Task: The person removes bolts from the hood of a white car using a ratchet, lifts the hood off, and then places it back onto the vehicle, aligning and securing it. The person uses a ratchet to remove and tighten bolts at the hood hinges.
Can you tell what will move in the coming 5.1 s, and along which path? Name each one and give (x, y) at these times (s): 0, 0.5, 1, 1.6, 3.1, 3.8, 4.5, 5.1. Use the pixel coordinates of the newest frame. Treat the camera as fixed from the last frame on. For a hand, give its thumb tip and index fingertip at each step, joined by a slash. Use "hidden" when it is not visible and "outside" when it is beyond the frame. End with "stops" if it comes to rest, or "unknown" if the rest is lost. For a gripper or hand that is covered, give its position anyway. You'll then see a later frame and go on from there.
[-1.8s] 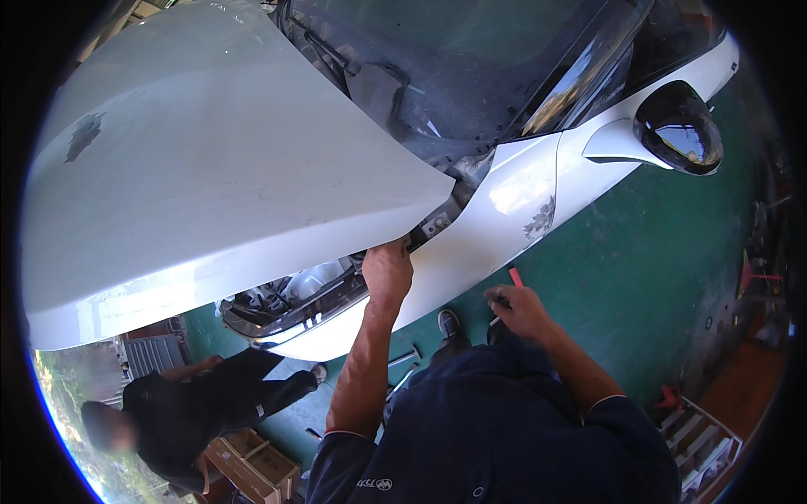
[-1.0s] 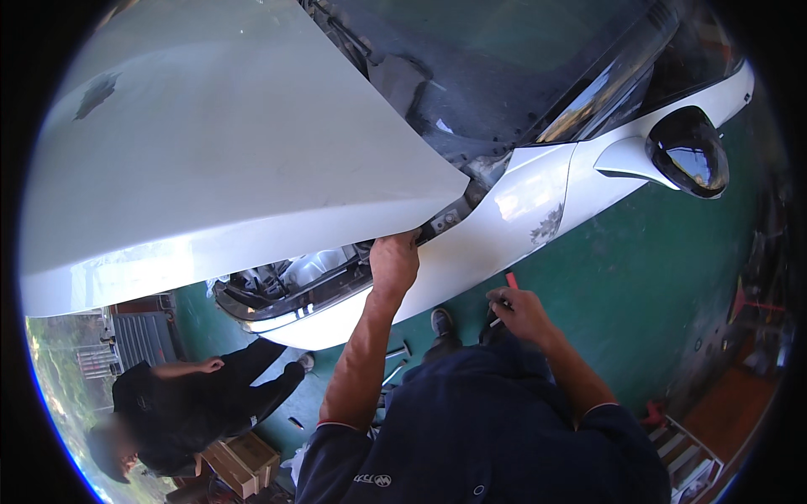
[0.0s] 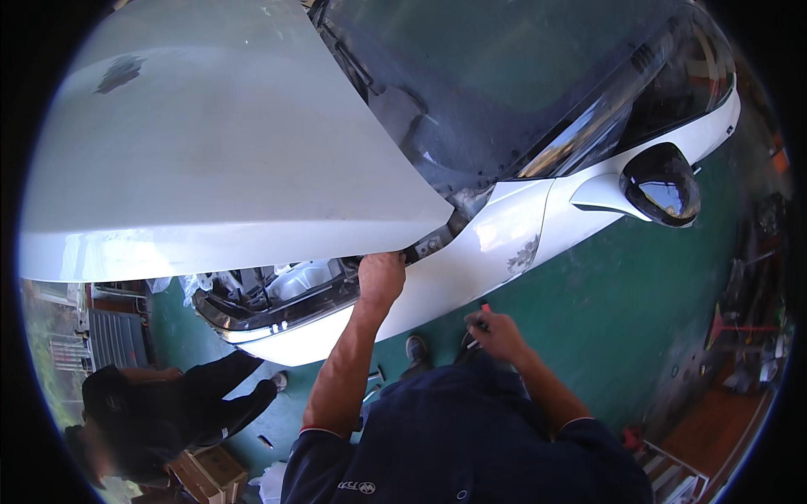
ratchet wrench with dark green handle: (480, 326) (482, 320) (487, 321) (480, 323) (497, 341) (486, 350) (478, 305) (433, 255)
left hand: (401, 257)/(397, 252) (396, 257)/(399, 254) (397, 256)/(394, 252) (386, 254)/(384, 250) (336, 266)/(331, 260) (362, 259)/(347, 270) (398, 300)/(365, 260) (401, 298)/(374, 259)
right hand: (472, 327)/(469, 318) (473, 324)/(470, 314) (478, 325)/(476, 316) (474, 328)/(473, 320) (491, 343)/(492, 337) (477, 356)/(480, 349) (449, 300)/(462, 284) (424, 258)/(421, 233)

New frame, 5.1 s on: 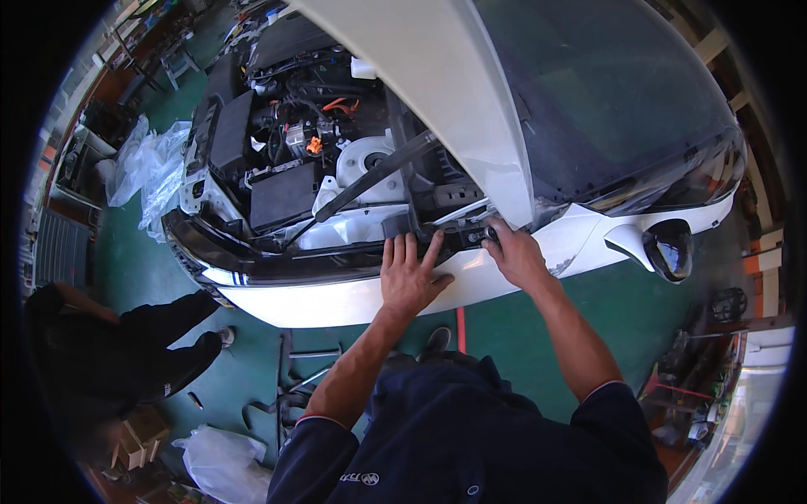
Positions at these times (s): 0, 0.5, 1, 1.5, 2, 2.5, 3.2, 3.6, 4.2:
ratchet wrench with dark green handle: (497, 244) (496, 271) (505, 270) (488, 271) (504, 277) (507, 276) (490, 272) (503, 279) (493, 276)
right hand: (487, 245)/(490, 221) (481, 232)/(496, 236) (492, 244)/(507, 223) (481, 237)/(494, 242) (490, 237)/(488, 229) (490, 234)/(491, 230) stops

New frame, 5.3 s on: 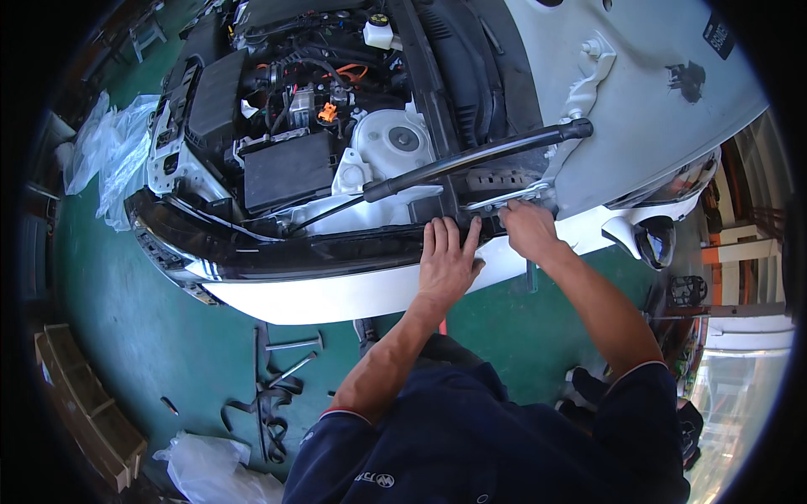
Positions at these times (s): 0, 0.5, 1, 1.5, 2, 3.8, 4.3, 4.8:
ratchet wrench with dark green handle: (530, 262) (531, 262) (534, 263) (517, 251) (532, 227) (541, 243) (527, 253) (533, 250)
right hand: (510, 223)/(508, 218) (508, 225)/(509, 220) (512, 226)/(511, 221) (510, 231)/(518, 218) (527, 229)/(532, 214) (527, 233)/(520, 217) (525, 217)/(525, 232) (516, 225)/(517, 235)

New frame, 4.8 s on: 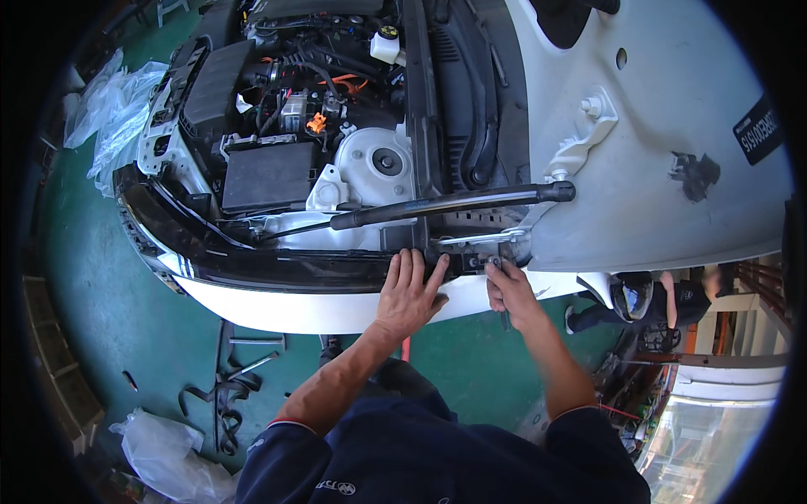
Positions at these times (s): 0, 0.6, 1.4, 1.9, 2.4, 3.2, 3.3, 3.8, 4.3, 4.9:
ratchet wrench with dark green handle: (501, 292) (508, 281) (490, 299) (504, 289) (497, 295) (503, 360) (498, 372) (459, 375) (448, 381) (440, 416)
right hand: (487, 265)/(487, 275) (490, 271)/(489, 272) (484, 263)/(483, 275) (489, 267)/(484, 268) (487, 261)/(489, 273) (493, 354)/(490, 345) (489, 363)/(487, 360) (454, 375)/(455, 373) (446, 383)/(446, 383) (433, 417)/(433, 418)

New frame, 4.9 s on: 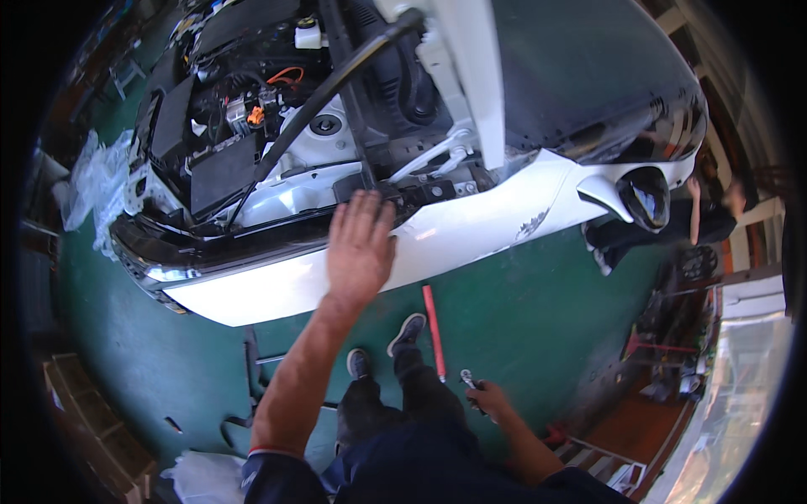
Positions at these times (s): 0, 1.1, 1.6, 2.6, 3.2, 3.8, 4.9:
ratchet wrench with dark green handle: (474, 388) (498, 242) (504, 240) (515, 235) (497, 223) hidden (204, 427)
left hand: (393, 240)/(386, 204) (373, 252)/(347, 206) (373, 250)/(351, 204) (451, 258)/(464, 228) (430, 250)/(440, 222) (442, 295)/(445, 263) (210, 426)/(202, 417)
right hand: (466, 390)/(467, 393) (496, 238)/(484, 255) (493, 209)/(488, 227) (521, 227)/(507, 225) (482, 232)/(482, 223) (459, 174)/(459, 180) (211, 382)/(223, 373)

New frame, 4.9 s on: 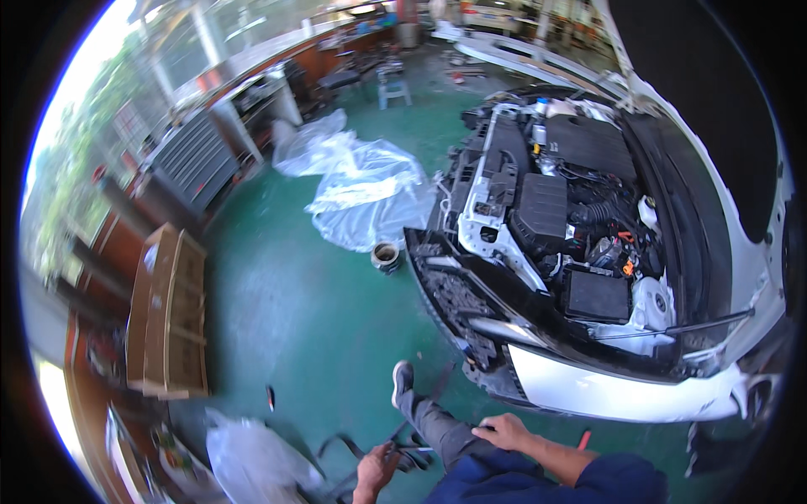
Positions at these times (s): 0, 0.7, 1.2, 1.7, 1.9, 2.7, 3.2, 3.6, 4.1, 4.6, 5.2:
white car hood: (712, 139) (712, 139) (683, 33) (688, 31) (670, 24) (536, 109) (565, 171) (589, 201) (595, 198) (573, 189) (544, 177)
ratchet wrench with dark green handle: (386, 454) hidden hidden hidden hidden hidden hidden hidden hidden hidden (336, 168)
left hand: (398, 457)/(389, 445) (339, 238)/(340, 238) (379, 198)/(383, 200) (395, 138)/(399, 143) (440, 55)/(440, 64) (450, 23)/(468, 35) (462, 105)/(459, 116) (463, 132)/(461, 140) (462, 141)/(464, 151) (473, 124)/(477, 139) (351, 160)/(343, 169)
right hand: (474, 433)/(481, 430) (558, 65)/(577, 52) unknown

